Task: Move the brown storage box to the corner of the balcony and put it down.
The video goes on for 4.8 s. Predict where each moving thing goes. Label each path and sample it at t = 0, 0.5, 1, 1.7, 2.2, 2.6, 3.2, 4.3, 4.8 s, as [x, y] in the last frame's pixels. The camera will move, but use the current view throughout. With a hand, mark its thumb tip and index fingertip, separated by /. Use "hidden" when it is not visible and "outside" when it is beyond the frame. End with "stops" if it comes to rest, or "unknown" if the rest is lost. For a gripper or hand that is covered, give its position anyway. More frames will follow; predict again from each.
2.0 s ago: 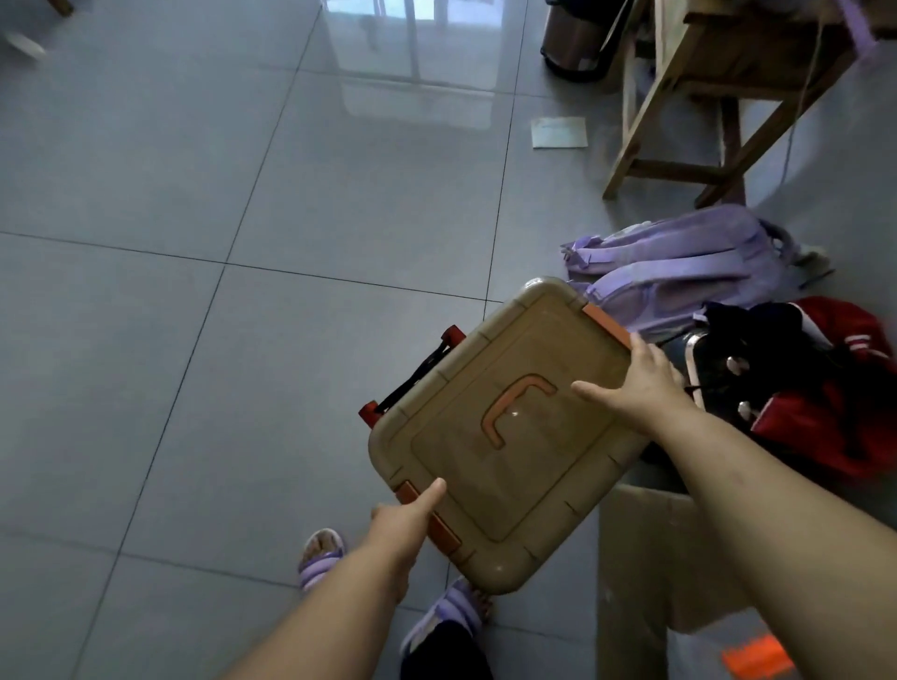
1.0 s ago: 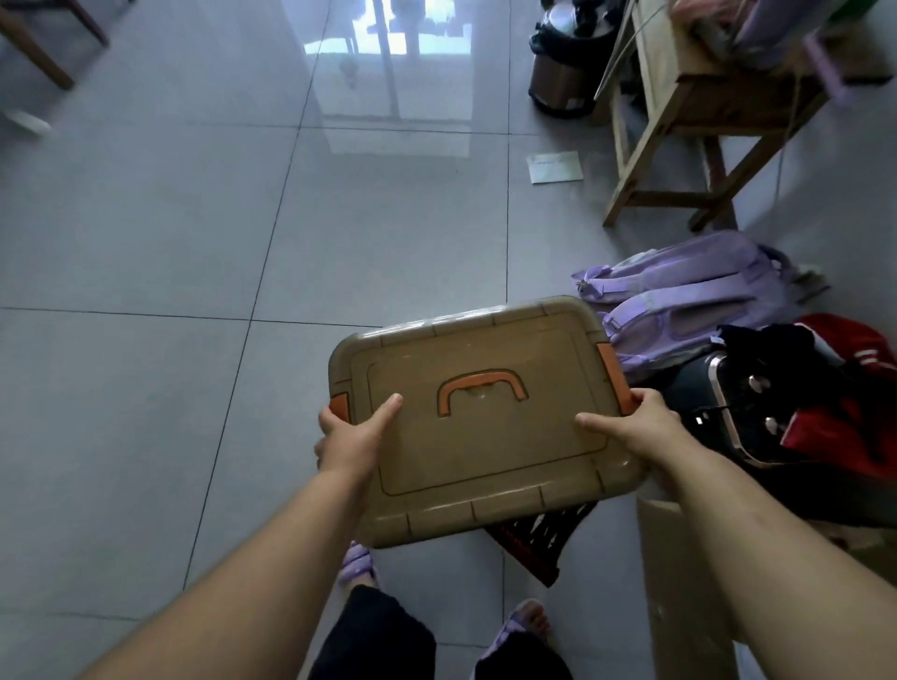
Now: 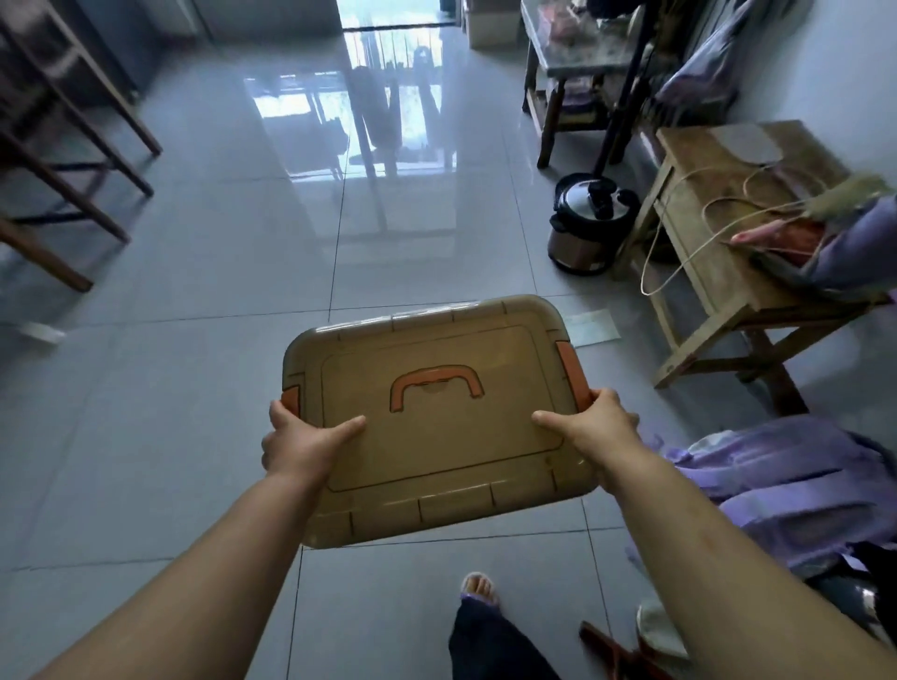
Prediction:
brown storage box with orange handle: [439, 418] [388, 180] [416, 43] outside outside outside outside outside outside
left hand: [364, 412]/[284, 395] [331, 180]/[272, 178] [375, 39]/[332, 39] outside outside outside outside outside outside
right hand: [535, 409]/[590, 391] [457, 173]/[502, 174] [469, 37]/[504, 48] outside outside outside outside outside outside

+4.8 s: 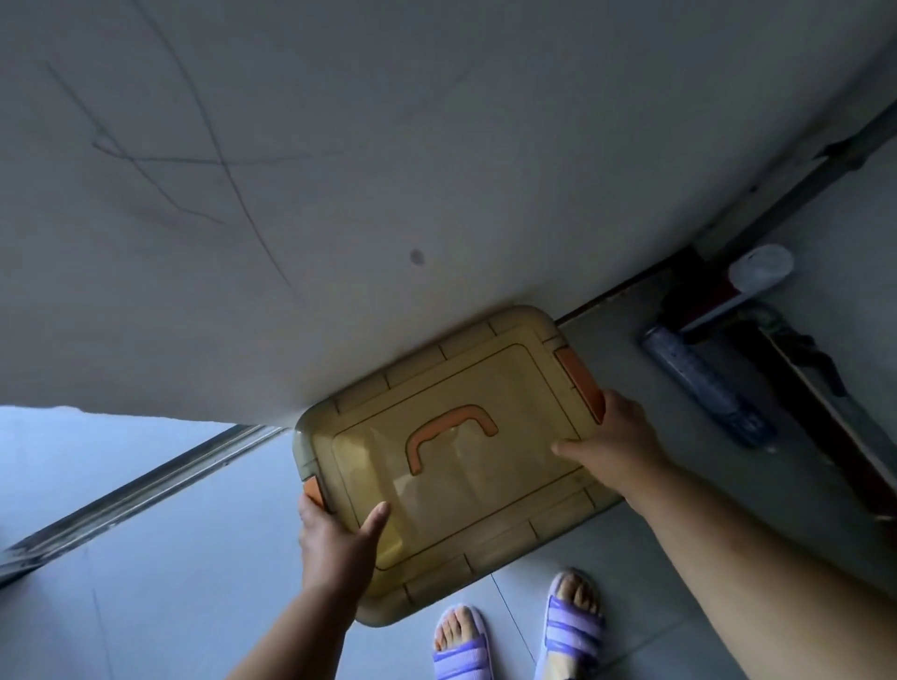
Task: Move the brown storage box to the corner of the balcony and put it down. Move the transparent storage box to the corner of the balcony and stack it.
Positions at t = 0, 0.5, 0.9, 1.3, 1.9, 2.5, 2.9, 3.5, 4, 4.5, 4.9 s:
brown storage box with orange handle: [455, 460] [453, 455] [478, 471] [478, 471] [478, 471] [478, 471] hidden hidden hidden hidden hidden
left hand: [387, 503]/[319, 489] [401, 498]/[330, 486] [413, 528]/[338, 483] [570, 652]/[468, 508] outside unknown
right hand: [548, 446]/[593, 395] [563, 455]/[607, 399] [722, 510]/[740, 474] outside unknown

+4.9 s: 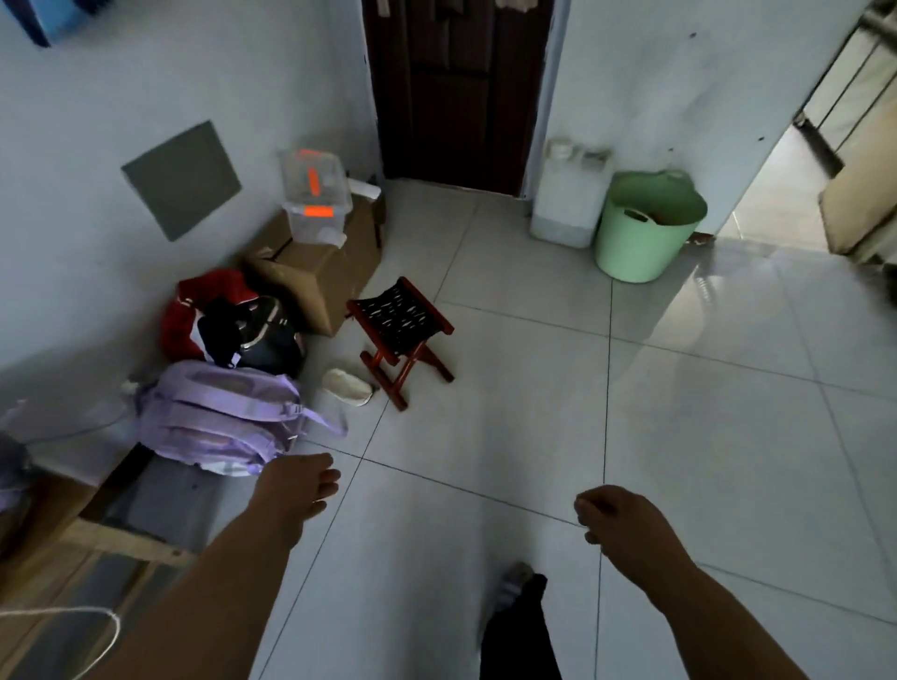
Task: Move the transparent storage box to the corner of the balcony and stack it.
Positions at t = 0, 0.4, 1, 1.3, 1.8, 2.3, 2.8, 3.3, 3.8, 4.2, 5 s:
transparent storage box with orange handle: [315, 196] [315, 196] [315, 196] [315, 196] [315, 196] [315, 196] [317, 195] [316, 196] [314, 185] [349, 200] [480, 286]
left hand: [329, 459]/[332, 462] [361, 335]/[363, 334] [403, 202]/[400, 194] [395, 180]/[398, 178] [366, 186]/[370, 180] [324, 187]/[328, 182] [315, 188]/[318, 221] [312, 179]/[316, 213] [316, 174]/[322, 205] [365, 184]/[382, 217] [526, 259]/[579, 286]
right hand: [579, 507]/[577, 525] [549, 301]/[549, 310] [527, 165]/[526, 172] [503, 141]/[503, 149] [429, 128]/[430, 134] [361, 130]/[361, 135] [310, 157]/[302, 152] [318, 166]/[302, 160] [311, 146]/[291, 140] [342, 157]/[311, 154] [448, 234]/[399, 245]

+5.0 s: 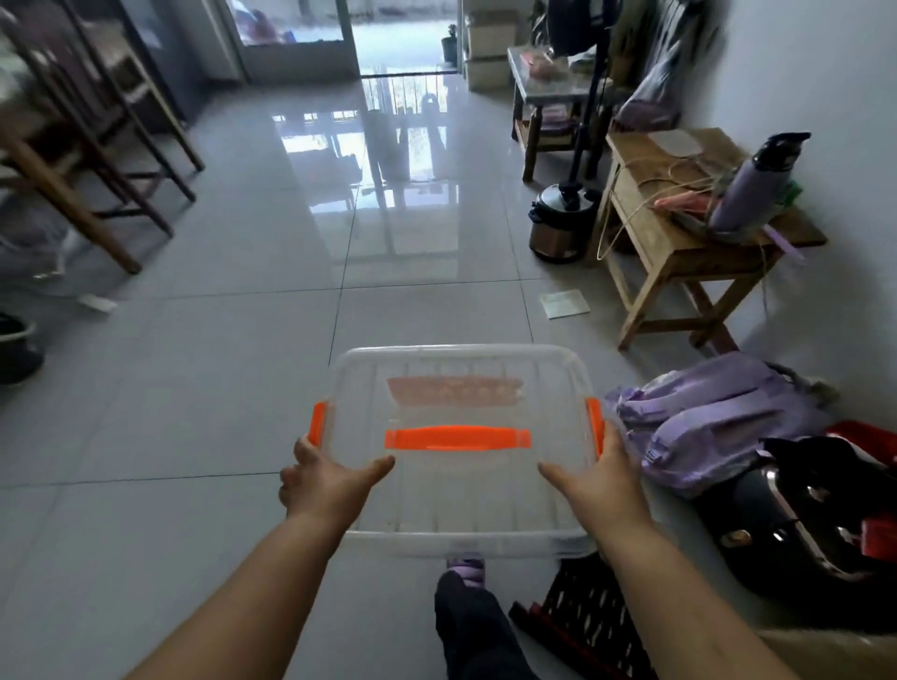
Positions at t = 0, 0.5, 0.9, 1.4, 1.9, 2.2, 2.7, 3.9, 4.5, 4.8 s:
transparent storage box with orange handle: [458, 446] [399, 262] [373, 159] [378, 77] [362, 28] outside outside outside outside outside
left hand: [391, 453]/[309, 442] [352, 272]/[289, 278] [335, 167]/[290, 180] [349, 82]/[312, 92] [339, 36]/[310, 47] [348, 6]/[320, 15] outside outside outside outside
right hand: [537, 466]/[598, 416] [455, 254]/[500, 227] [415, 152]/[448, 125] [411, 72]/[438, 52] [388, 23]/[407, 5] outside outside outside outside outside

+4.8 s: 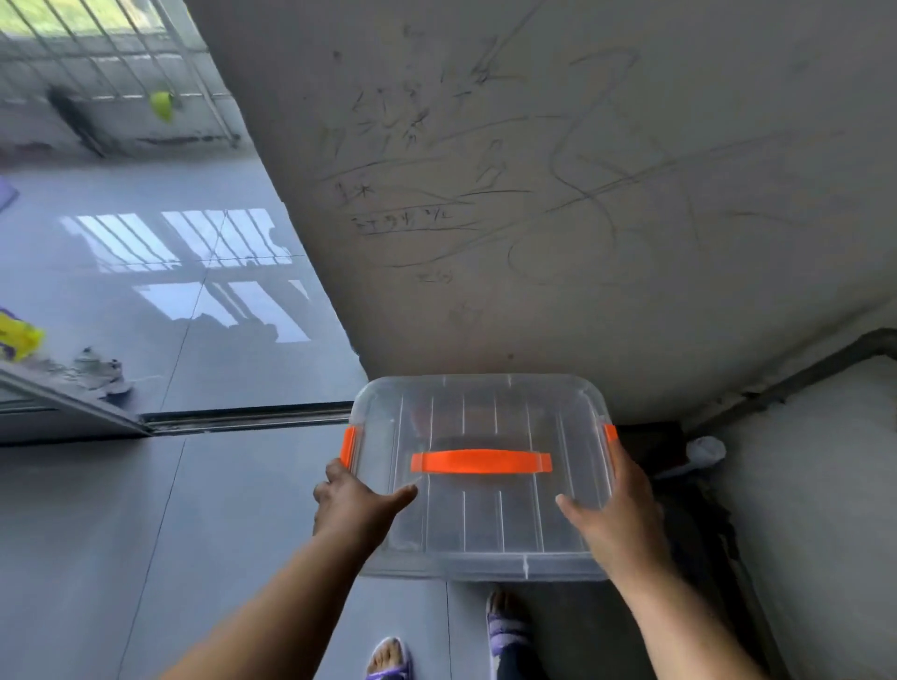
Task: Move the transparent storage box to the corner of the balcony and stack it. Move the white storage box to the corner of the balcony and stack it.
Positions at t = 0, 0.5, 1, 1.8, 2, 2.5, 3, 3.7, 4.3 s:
transparent storage box with orange handle: [481, 474] [490, 441] [483, 436] [344, 544] [344, 544] hidden hidden hidden hidden
left hand: [413, 485]/[337, 463] [425, 455]/[361, 447] [425, 454]/[376, 441] outside outside unknown
right hand: [554, 498]/[605, 422] [555, 460]/[587, 400] [554, 465]/[575, 404] [290, 495]/[299, 514] [55, 653]/[84, 666] outside unknown

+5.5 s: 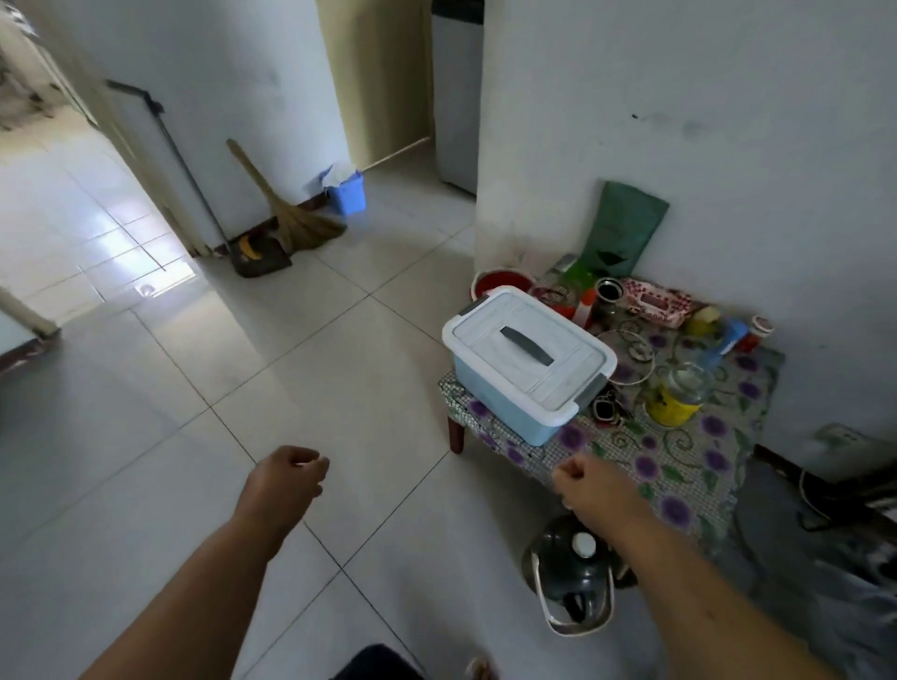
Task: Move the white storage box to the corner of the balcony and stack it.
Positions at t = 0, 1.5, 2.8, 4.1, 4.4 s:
white-lidded storage box with gray handle: [526, 360] [521, 361] [633, 653] hidden hidden
left hand: [325, 461]/[322, 462] [494, 319]/[476, 305] [623, 567]/[607, 461] unknown
right hand: [558, 470]/[558, 489] [550, 375]/[594, 392] outside unknown

